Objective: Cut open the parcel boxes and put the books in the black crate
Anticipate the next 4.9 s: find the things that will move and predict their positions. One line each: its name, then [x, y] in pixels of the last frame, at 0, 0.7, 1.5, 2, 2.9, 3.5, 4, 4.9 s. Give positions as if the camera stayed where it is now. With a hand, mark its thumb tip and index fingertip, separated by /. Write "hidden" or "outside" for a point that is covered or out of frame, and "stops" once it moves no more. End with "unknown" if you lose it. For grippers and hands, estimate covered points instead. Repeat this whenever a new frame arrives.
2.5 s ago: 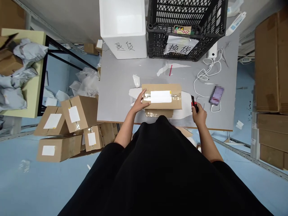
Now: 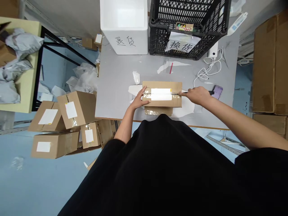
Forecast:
red and black utility knife: [194, 92] [198, 96] [192, 100] [192, 103] [193, 111] [193, 114] [183, 110] [185, 95]
left hand: [150, 102]/[147, 86] [159, 97]/[158, 84] [179, 97]/[176, 84] [179, 96]/[174, 84] unknown
right hand: [183, 96]/[177, 93] [194, 100]/[184, 93] [191, 96]/[187, 88] [190, 99]/[186, 91] [190, 108]/[185, 99] [190, 111]/[185, 103] [182, 105]/[182, 104] [187, 90]/[186, 90]

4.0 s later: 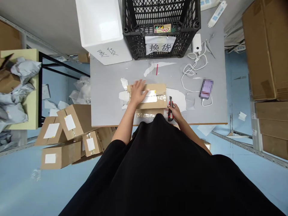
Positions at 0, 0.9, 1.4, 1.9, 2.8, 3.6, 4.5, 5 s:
taped cardboard parcel box: [148, 98] [151, 98] [152, 102] [152, 104] [149, 103] stops
red and black utility knife: [171, 109] [172, 94] [168, 103] [167, 120] [168, 94] [176, 103] [174, 109] [174, 110]
left hand: [149, 90]/[146, 82] [129, 103]/[133, 103] [142, 113]/[143, 113] [142, 78]/[144, 81] [131, 108]/[130, 107] [152, 108]/[148, 98] [153, 110]/[148, 97] [154, 112]/[147, 97]
right hand: [168, 105]/[169, 103] [172, 88]/[172, 89] [165, 103]/[167, 103] [163, 113]/[164, 115] [166, 90]/[167, 91] [172, 99]/[170, 92] [171, 104]/[169, 98] [170, 106]/[169, 99]

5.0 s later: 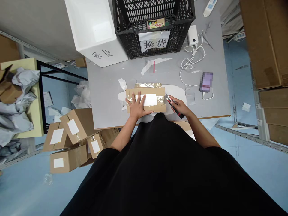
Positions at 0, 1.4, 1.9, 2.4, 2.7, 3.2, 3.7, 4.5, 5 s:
red and black utility knife: [174, 106] [176, 107] [176, 111] [179, 114] [179, 112] [176, 108] hidden hidden hidden
left hand: [154, 110]/[146, 95] [160, 89]/[157, 88] [160, 89]/[157, 88] [161, 90]/[157, 88] [159, 91]/[157, 87] [157, 108]/[154, 101] [163, 113]/[160, 102] [162, 126]/[162, 120] [156, 117]/[160, 115]
right hand: [170, 103]/[168, 96] [170, 103]/[167, 98] [170, 107]/[166, 101] [174, 112]/[169, 107] [177, 110]/[177, 110] [175, 109]/[177, 108] [160, 95]/[163, 87] stops

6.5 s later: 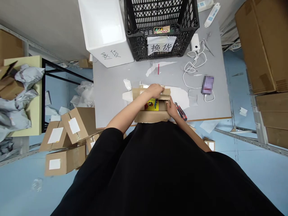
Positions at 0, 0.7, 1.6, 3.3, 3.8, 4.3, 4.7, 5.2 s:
yellow book with blue spine: [152, 105] [152, 105] [152, 105] [152, 105] [146, 101] [147, 100] [147, 100] [141, 104]
left hand: [158, 95]/[162, 92] [152, 86]/[147, 83] [146, 101]/[133, 93] [133, 99]/[133, 95] [147, 103]/[143, 97] [145, 102]/[142, 96] [146, 103]/[143, 92] [138, 94]/[137, 90]
right hand: [166, 101]/[168, 94] [166, 102]/[168, 95] [152, 102]/[159, 91] [163, 101]/[161, 98] [154, 99]/[154, 99] [151, 96]/[154, 97] [149, 96]/[151, 96] [151, 104]/[150, 103]

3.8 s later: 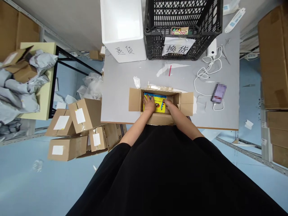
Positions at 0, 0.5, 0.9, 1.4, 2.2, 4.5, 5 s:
taped cardboard parcel box: [161, 104] [161, 104] [161, 104] [161, 104] [151, 97] hidden hidden
yellow book with blue spine: [156, 103] [157, 103] [158, 103] [156, 106] [194, 119] [167, 110] [166, 108]
white foam wrapping sheet: hidden hidden hidden [160, 95] [185, 93] hidden hidden
left hand: [155, 105]/[151, 97] [153, 103]/[150, 96] [154, 104]/[152, 93] [149, 94]/[148, 90] [150, 111]/[152, 109] [160, 112]/[159, 111] [158, 110]/[157, 109]
right hand: [162, 101]/[162, 101] [160, 98]/[162, 99] [158, 98]/[160, 98] [162, 108]/[161, 106] [203, 111]/[200, 106] [173, 114]/[173, 111] [171, 111]/[173, 109]

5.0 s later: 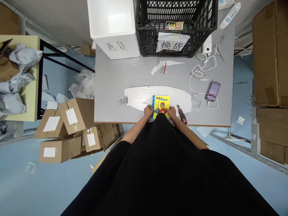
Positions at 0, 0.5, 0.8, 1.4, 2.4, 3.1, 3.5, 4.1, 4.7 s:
white foam wrapping sheet: hidden [149, 108] [150, 111] [152, 101] [159, 102] [171, 101] [212, 117] [219, 137] hidden
left hand: [153, 109]/[152, 107] [152, 104]/[148, 102] [156, 107]/[153, 106] [154, 108]/[150, 103] [152, 103]/[149, 101] [154, 109]/[148, 100] [152, 110]/[149, 104] [151, 110]/[149, 103] [155, 109]/[153, 103]
right hand: [166, 109]/[168, 107] [164, 109]/[167, 105] [165, 107]/[169, 105] [162, 108]/[166, 105] [160, 108]/[162, 102] [173, 106]/[176, 101] [200, 119]/[207, 117] [161, 107]/[163, 104] [162, 106]/[164, 105]

